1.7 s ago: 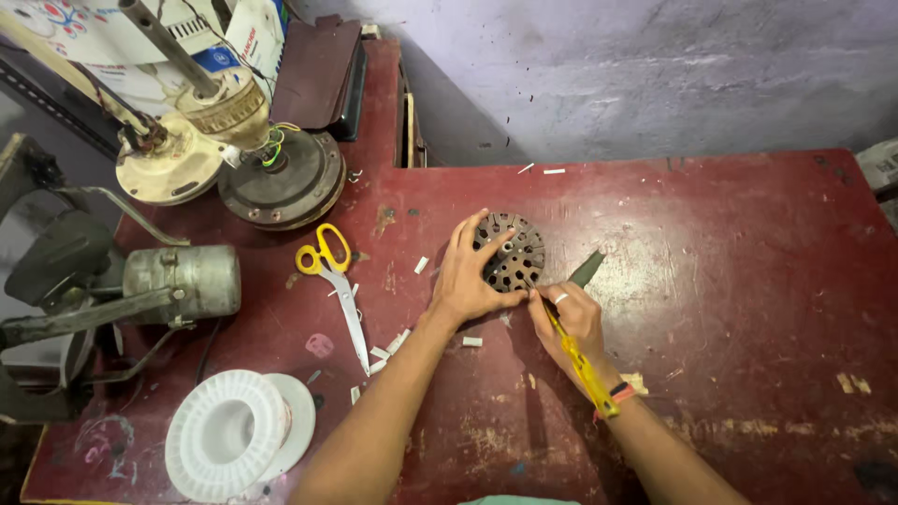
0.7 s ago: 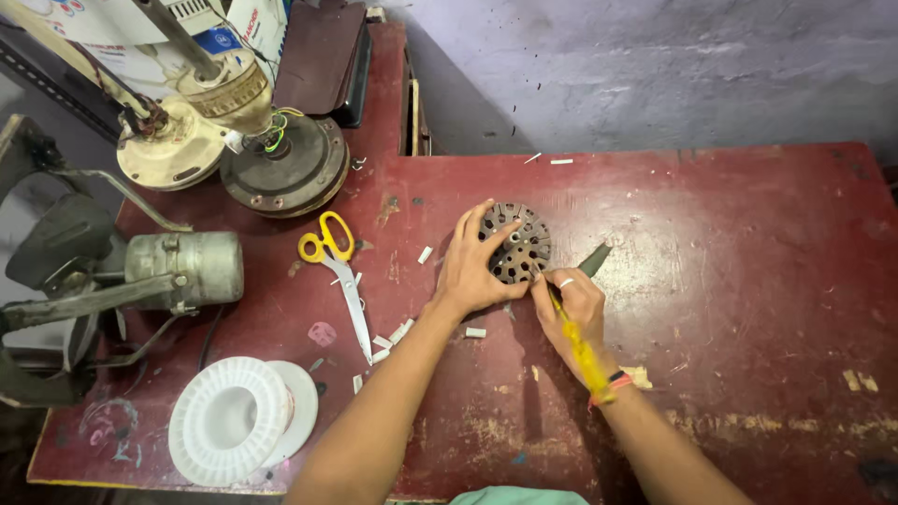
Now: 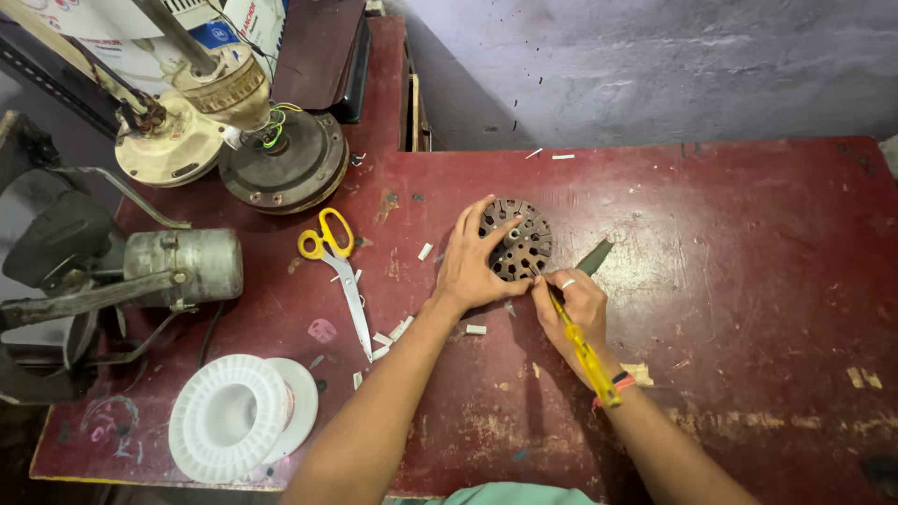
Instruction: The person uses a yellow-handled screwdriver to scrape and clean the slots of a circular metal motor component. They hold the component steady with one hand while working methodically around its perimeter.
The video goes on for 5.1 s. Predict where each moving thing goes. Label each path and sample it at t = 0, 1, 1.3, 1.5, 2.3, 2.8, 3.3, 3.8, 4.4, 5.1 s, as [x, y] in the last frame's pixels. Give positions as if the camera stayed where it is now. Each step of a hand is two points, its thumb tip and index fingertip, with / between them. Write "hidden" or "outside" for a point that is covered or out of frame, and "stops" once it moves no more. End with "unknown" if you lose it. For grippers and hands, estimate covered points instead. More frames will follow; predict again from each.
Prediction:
yellow-handled screwdriver: [579, 345] [601, 332] [599, 334] [595, 336] [590, 342] [587, 341] [582, 351] [578, 344] [574, 345] [578, 355]

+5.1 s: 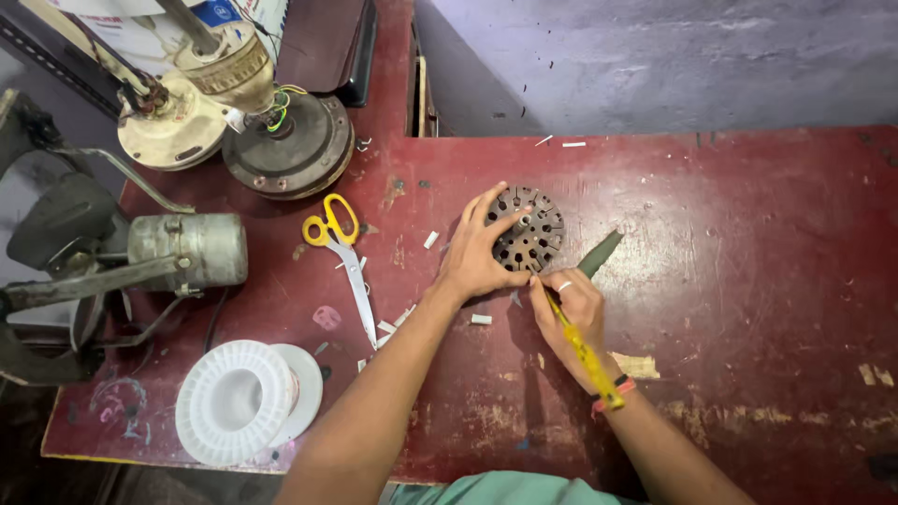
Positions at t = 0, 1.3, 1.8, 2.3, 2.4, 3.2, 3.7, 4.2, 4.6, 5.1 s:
yellow-handled screwdriver: [579, 346] [633, 338] [623, 324] [625, 332] [618, 319] [592, 321] [592, 322] [591, 329] [588, 323] [587, 335]
left hand: [526, 279]/[529, 209] [585, 416]/[617, 428] unknown
right hand: [533, 272]/[538, 276] [561, 269]/[559, 274] [562, 267]/[561, 271] [562, 264]/[561, 271] [564, 264]/[561, 268] [542, 267]/[547, 262] [541, 266]/[543, 268] stops

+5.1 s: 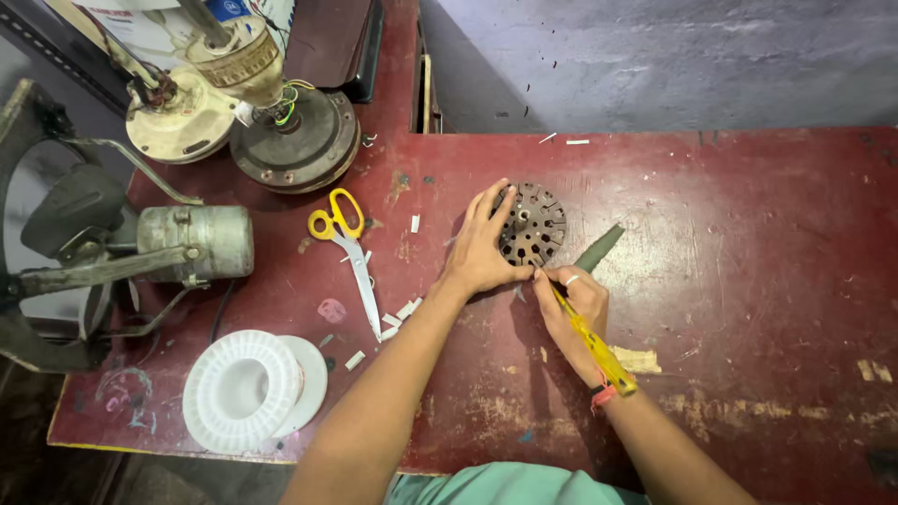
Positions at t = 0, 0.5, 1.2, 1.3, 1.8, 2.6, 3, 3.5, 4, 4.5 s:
yellow-handled screwdriver: [588, 334] [580, 323] [581, 324] [585, 334] [587, 326] [585, 338] [620, 339] [606, 330] [608, 327] [597, 324]
right hand: [538, 267]/[543, 270] [535, 265]/[541, 267] [538, 267]/[542, 266] [536, 266]/[540, 269] [540, 265]/[544, 268] [535, 266]/[539, 271] [564, 271]/[563, 275] [556, 268]/[557, 262] [554, 267]/[552, 269] [546, 268]/[545, 270]

